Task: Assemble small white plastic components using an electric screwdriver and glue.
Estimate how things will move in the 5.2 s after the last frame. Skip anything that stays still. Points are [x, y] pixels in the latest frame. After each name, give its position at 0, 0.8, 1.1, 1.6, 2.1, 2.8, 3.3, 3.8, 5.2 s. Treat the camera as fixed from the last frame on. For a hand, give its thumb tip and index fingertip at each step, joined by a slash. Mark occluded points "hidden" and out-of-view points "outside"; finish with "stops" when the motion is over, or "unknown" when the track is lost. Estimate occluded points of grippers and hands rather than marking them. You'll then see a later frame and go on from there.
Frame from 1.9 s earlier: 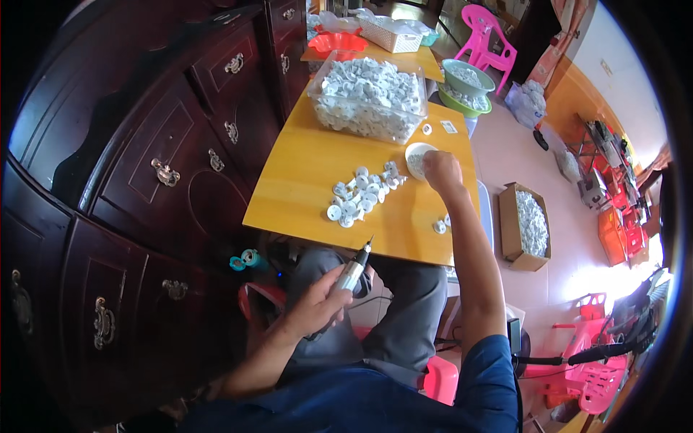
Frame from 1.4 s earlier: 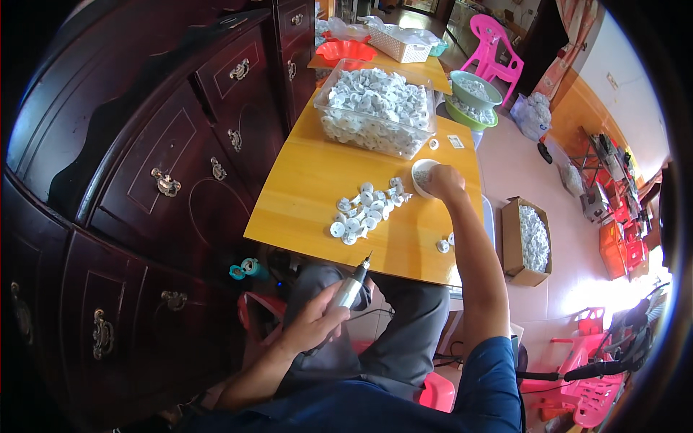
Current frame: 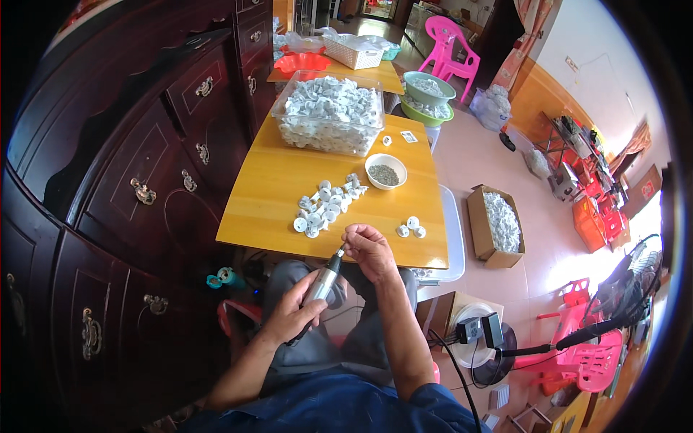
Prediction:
round white plastic component: hidden hidden [341, 213] [346, 217] [343, 237] [342, 240] [342, 241] [341, 242] hidden
left hand: [325, 302]/[325, 271] [323, 301]/[310, 265] [317, 295]/[304, 262] [319, 295]/[306, 262] [323, 298]/[311, 268] [323, 298]/[313, 269] [322, 297]/[316, 273] [321, 297]/[321, 273] [318, 298]/[316, 271]
right hand: [351, 234]/[349, 232] [350, 225]/[343, 219] [340, 218]/[341, 211] [344, 216]/[346, 213] [341, 241]/[339, 231] [339, 242]/[338, 233] [340, 244]/[338, 236] [339, 245]/[337, 237] [388, 172]/[388, 171]

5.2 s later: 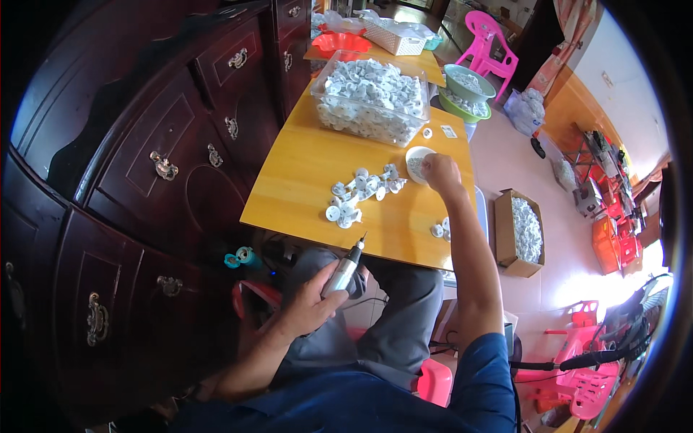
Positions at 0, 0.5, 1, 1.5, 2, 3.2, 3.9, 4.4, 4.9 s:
round white plastic component: hidden hidden hidden hidden hidden [389, 223] [378, 233] [374, 237] [373, 238]
right hand: [424, 167]/[424, 166] [418, 178]/[422, 175] [422, 162]/[423, 159] [385, 220]/[384, 220] [384, 232]/[384, 229] [387, 220]/[388, 219] [379, 230]/[376, 224] [374, 236]/[373, 227] [374, 237]/[373, 228]

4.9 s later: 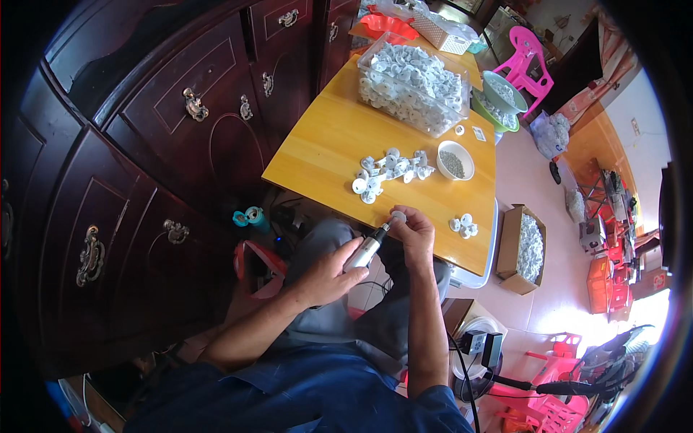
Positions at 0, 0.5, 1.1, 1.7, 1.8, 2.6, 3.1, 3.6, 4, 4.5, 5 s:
round white plastic component: [397, 218] [398, 222] [410, 229] [464, 246] [464, 246] [455, 225] stops
left hand: [366, 272]/[363, 243] [365, 270]/[367, 246] [370, 271]/[380, 255] [367, 278]/[374, 256] [365, 276]/[372, 254] [360, 274]/[365, 247] [361, 272]/[365, 243] [361, 273]/[367, 244] [359, 272]/[364, 242] [365, 270]/[368, 241] [366, 272]/[373, 244]
right hand: [394, 218]/[395, 209] [393, 222]/[395, 214] [404, 228]/[407, 219] [460, 257]/[466, 244] [458, 256]/[462, 250] [450, 168]/[451, 163] [451, 168]/[453, 166] [453, 160]/[451, 160] [447, 161]/[444, 163] [406, 206]/[405, 202] [403, 215]/[402, 210]

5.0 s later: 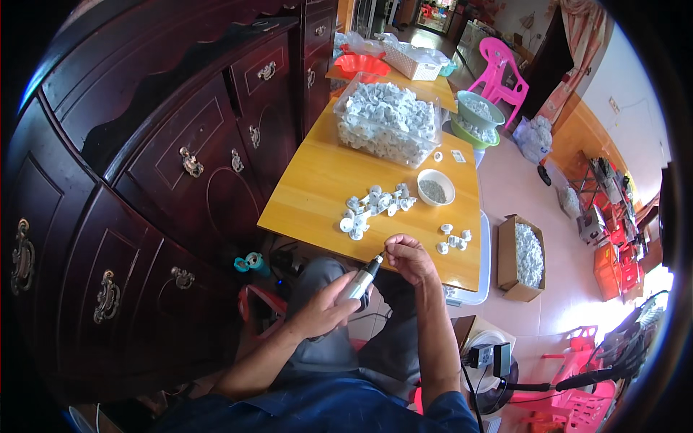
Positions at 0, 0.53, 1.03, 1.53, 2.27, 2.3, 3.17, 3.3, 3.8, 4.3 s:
silver and black electric screwdriver: [357, 286] [359, 287] [358, 289] [355, 287] [336, 268] [336, 268] [336, 268] [341, 272] [347, 281] [348, 282]
round white plastic component: hidden hidden hidden hidden [378, 224] [379, 224] [374, 237] [382, 239] stops
left hand: [359, 303]/[364, 276] [359, 305]/[362, 277] [358, 306]/[363, 280] [355, 305]/[351, 267] [341, 283]/[332, 252] [341, 282]/[332, 252] [340, 283]/[334, 254] [344, 289]/[337, 260] [350, 297]/[344, 268] [349, 296]/[347, 266]
right hand: [392, 246]/[389, 242] [392, 251]/[391, 246] [393, 251]/[391, 244] [391, 243]/[387, 233] [372, 230]/[378, 225] [375, 230]/[381, 226] [373, 238]/[374, 231] [379, 244]/[380, 235] [379, 243]/[379, 231] [375, 246]/[375, 236]

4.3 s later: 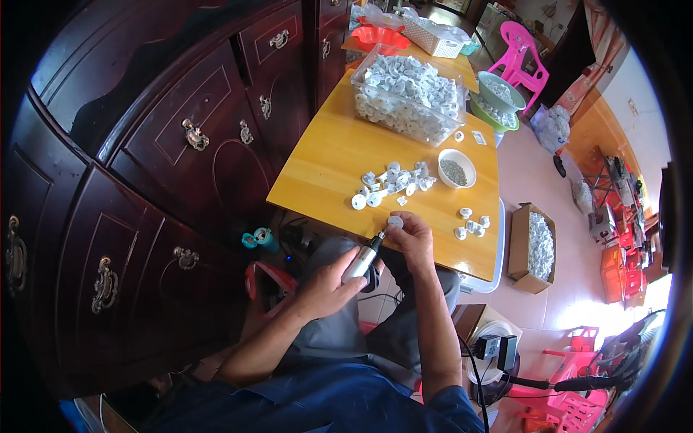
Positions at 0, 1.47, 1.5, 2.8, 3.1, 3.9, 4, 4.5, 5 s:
silver and black electric screwdriver: [361, 263] [361, 264] [362, 263] [322, 177] [338, 171] stops
round white plastic component: [395, 222] [394, 227] [400, 228] hidden hidden hidden [483, 219] stops
round white plastic shell: [459, 136] [459, 136] [459, 136] [459, 136] [457, 135] [507, 215] [491, 234] [452, 273] [450, 269]
left hand: [362, 279]/[361, 247] [365, 281]/[367, 253] [366, 280]/[368, 253] [332, 170]/[321, 157] [351, 172]/[352, 147] [400, 221]/[402, 202] [399, 216]/[400, 196] [394, 214]/[394, 206] [387, 209]/[392, 203]
right hand: [390, 226]/[391, 216] [394, 231]/[395, 222] [397, 230]/[398, 221] [456, 136]/[466, 129] [451, 136]/[453, 135] [491, 210]/[497, 209] [477, 229]/[483, 229] [437, 271]/[437, 256] [440, 269]/[436, 253]

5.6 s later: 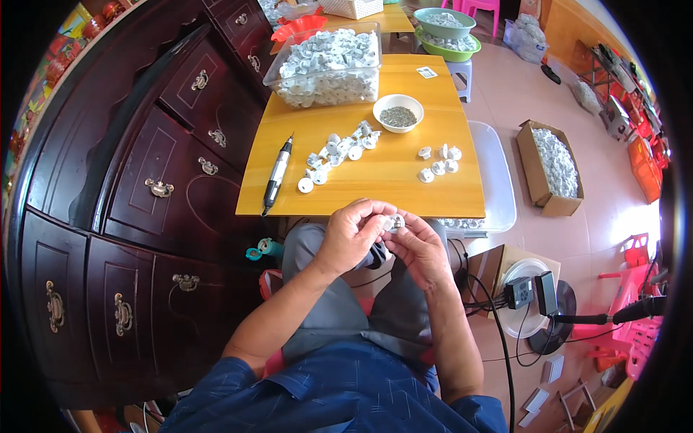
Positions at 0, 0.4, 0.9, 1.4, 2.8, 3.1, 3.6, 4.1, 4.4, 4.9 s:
silver and black electric screwdriver: [278, 169] [278, 169] [278, 169] [278, 169] [270, 169] [251, 177] [278, 172] [303, 171] [310, 172] [323, 175]
round white plastic shell: [395, 223] [397, 223] [396, 225] [397, 232] [402, 227] [402, 223] [385, 190] [381, 158] [376, 152] [376, 152]
left hand: [384, 216]/[392, 209] [386, 219]/[390, 215] [391, 222]/[392, 218] [392, 227]/[392, 219] [275, 176]/[264, 170] [258, 183]/[257, 178] [290, 182]/[288, 172] [310, 185]/[314, 163] [309, 189]/[318, 158] [321, 192]/[330, 156]
right hand: [403, 227]/[394, 214] [410, 222]/[397, 213] [410, 225]/[397, 214] [405, 232]/[397, 221] [400, 223]/[394, 215] [402, 216]/[396, 208] [383, 188]/[384, 178] [387, 162]/[386, 155] [401, 113]/[401, 111] [404, 123]/[406, 121]

